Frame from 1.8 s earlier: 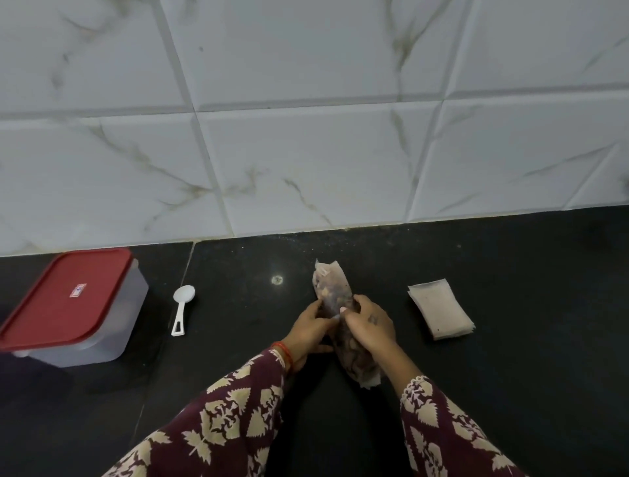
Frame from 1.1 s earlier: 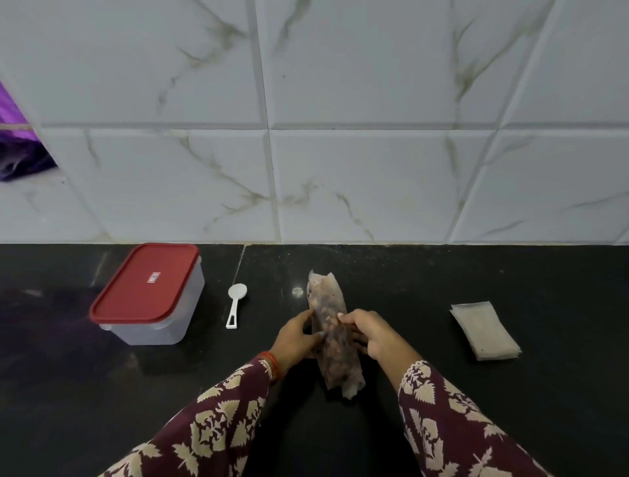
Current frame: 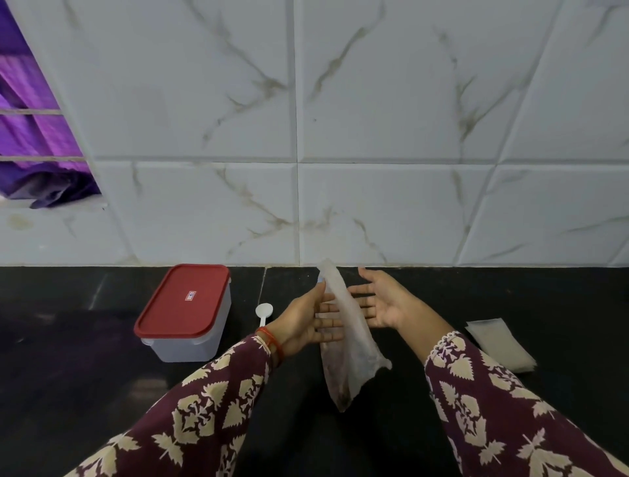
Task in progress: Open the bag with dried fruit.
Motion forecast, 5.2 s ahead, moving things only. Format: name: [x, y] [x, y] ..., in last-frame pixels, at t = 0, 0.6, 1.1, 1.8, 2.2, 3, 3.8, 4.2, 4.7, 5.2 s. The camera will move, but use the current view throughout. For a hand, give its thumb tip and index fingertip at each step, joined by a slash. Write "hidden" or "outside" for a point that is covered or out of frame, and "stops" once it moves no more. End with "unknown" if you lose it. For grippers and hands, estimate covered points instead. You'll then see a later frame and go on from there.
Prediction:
translucent plastic bag of dried fruit: [347, 339] [334, 339] [331, 330] [332, 327] [333, 330] [324, 328] [327, 326] [325, 334] [323, 338] [329, 339]
left hand: [324, 278]/[341, 299] [340, 291]/[333, 291] [316, 306]/[328, 298] [311, 274]/[309, 276] [322, 256]/[324, 264] [306, 277]/[307, 285] [295, 323]/[303, 307] [308, 347]/[317, 337] [280, 324]/[284, 327] [281, 322]/[293, 331]
right hand: [356, 271]/[347, 294] [359, 253]/[344, 279] [347, 278]/[349, 284] [356, 269]/[357, 280] [339, 255]/[337, 265] [352, 280]/[346, 284] [363, 317]/[349, 312] [344, 339]/[335, 334] [366, 321]/[366, 333] [365, 326]/[349, 334]

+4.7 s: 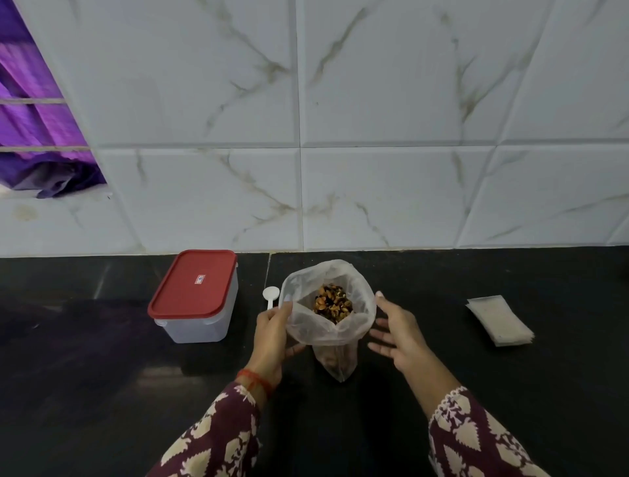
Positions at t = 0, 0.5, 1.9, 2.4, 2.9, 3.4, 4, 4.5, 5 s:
translucent plastic bag of dried fruit: [331, 315] [336, 316] [329, 321] [331, 316] [338, 314] [337, 314] [337, 319] [337, 320] [336, 328]
left hand: [290, 301]/[292, 305] [289, 301]/[301, 310] [320, 267]/[311, 283] [311, 265]/[306, 286] [306, 302]/[310, 307] [317, 334]/[323, 320] [319, 334]/[319, 327] [298, 327]/[296, 323] [303, 329]/[310, 326]
right hand: [372, 297]/[372, 310] [371, 303]/[355, 311] [338, 267]/[344, 280] [358, 266]/[360, 287] [370, 297]/[360, 311] [363, 335]/[354, 321] [351, 325]/[353, 321] [381, 313]/[378, 323] [373, 328]/[361, 328]

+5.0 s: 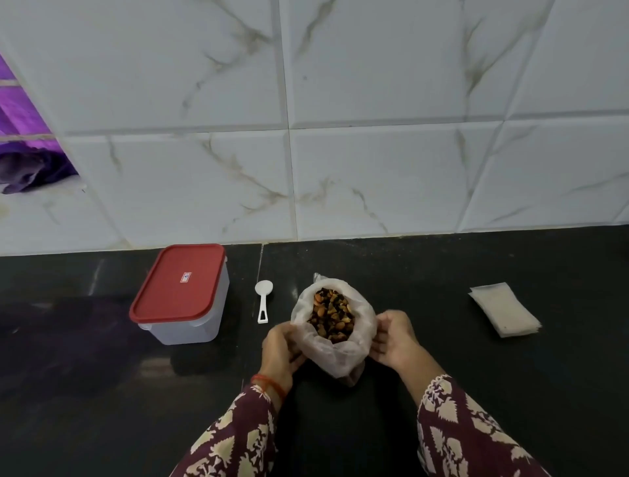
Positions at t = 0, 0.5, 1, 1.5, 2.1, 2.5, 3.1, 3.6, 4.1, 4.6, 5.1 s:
left hand: [297, 327]/[305, 324] [311, 289]/[311, 298] [316, 269]/[310, 282] [307, 274]/[298, 287] [311, 309]/[307, 324] [315, 345]/[321, 330] [319, 351]/[323, 337] [316, 330]/[320, 330] [310, 310]/[313, 324] [315, 291]/[303, 290] [317, 282]/[308, 282]
right hand: [372, 324]/[359, 323] [354, 289]/[349, 291] [337, 269]/[332, 279] [347, 275]/[364, 296] [359, 297]/[366, 316] [364, 345]/[359, 330] [360, 351]/[354, 335] [360, 329]/[355, 327] [359, 306]/[359, 323] [350, 290]/[352, 303] [341, 279]/[346, 285]

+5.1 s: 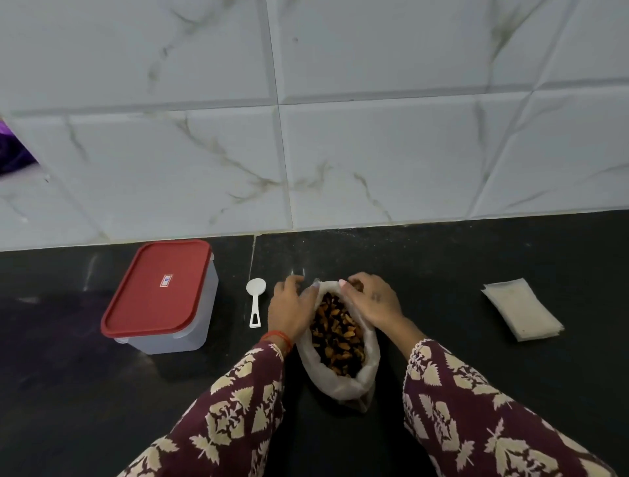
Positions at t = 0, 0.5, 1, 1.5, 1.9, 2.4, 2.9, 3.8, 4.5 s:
left hand: [315, 282]/[305, 280] [324, 278]/[322, 292] [311, 297]/[315, 308] [309, 329]/[310, 334] [323, 350]/[319, 352] [318, 370]/[313, 368] [332, 396]/[332, 377] [302, 344]/[305, 346] [309, 310]/[315, 322]
right hand: [342, 279]/[347, 283] [345, 280]/[339, 291] [359, 301]/[353, 312] [360, 321]/[364, 325] [355, 335]/[364, 349] [355, 367]/[371, 364] [372, 393]/[359, 368] [364, 337]/[364, 346] [362, 305]/[354, 321]

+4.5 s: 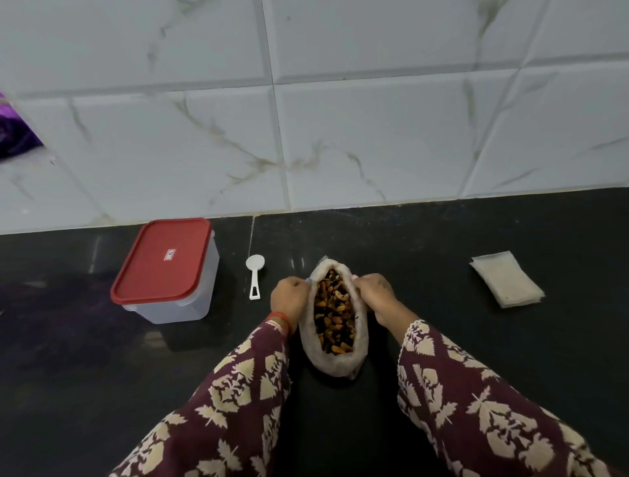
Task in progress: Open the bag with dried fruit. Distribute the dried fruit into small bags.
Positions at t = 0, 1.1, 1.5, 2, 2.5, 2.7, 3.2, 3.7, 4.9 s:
translucent plastic bag of dried fruit: [334, 318] [336, 317] [338, 315] [418, 299] [447, 293] stops
small clear plastic bag: hidden hidden hidden hidden hidden hidden [514, 276] [521, 267] [363, 339]
left hand: [305, 282]/[311, 293] [302, 256]/[306, 278] [294, 265]/[328, 288] [379, 249]/[409, 273] [411, 246]/[439, 265] [434, 237]/[421, 236] [504, 243]/[519, 260] [516, 233]/[523, 250] [355, 344]/[343, 322]
right hand: [355, 277]/[348, 292] [361, 255]/[358, 276] [378, 274]/[355, 295] [459, 261]/[434, 281] [486, 256]/[465, 276] [509, 240]/[499, 245] [523, 276]/[530, 265] [533, 266]/[534, 256] [375, 336]/[383, 326]

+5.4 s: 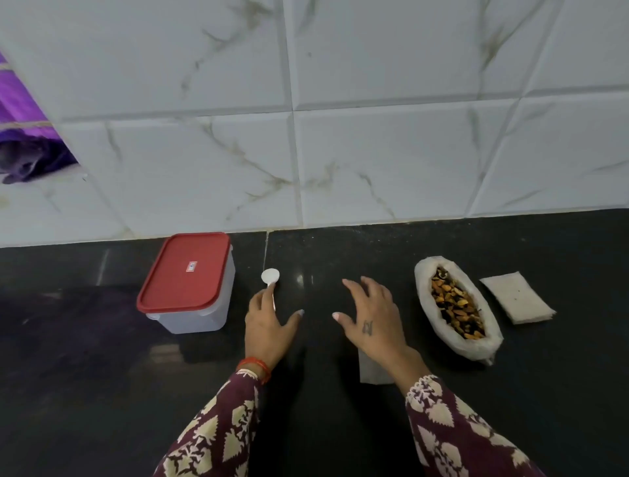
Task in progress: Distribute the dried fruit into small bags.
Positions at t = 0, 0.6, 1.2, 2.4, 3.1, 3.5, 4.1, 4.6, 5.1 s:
small clear plastic bag: [372, 362] [372, 362] [372, 362] [372, 362] [377, 357] [381, 328] [385, 326] [391, 324] [407, 327]
white plastic measuring spoon: [270, 285] [270, 289] [317, 296] [491, 338] [490, 332] stops
left hand: [301, 312]/[273, 282] [258, 271]/[276, 287] [295, 272]/[323, 292] [457, 313]/[453, 319] [409, 379]/[357, 329] [407, 351]/[366, 300] [410, 347]/[383, 296] [423, 348]/[400, 306] [444, 351]/[426, 305]
right hand: [335, 309]/[346, 274] [271, 301]/[277, 288] [325, 315]/[320, 296] [474, 316]/[472, 303] [373, 332]/[372, 325] [385, 317]/[388, 318] [397, 322]/[388, 315] [391, 326]/[385, 315] [414, 319]/[405, 314]

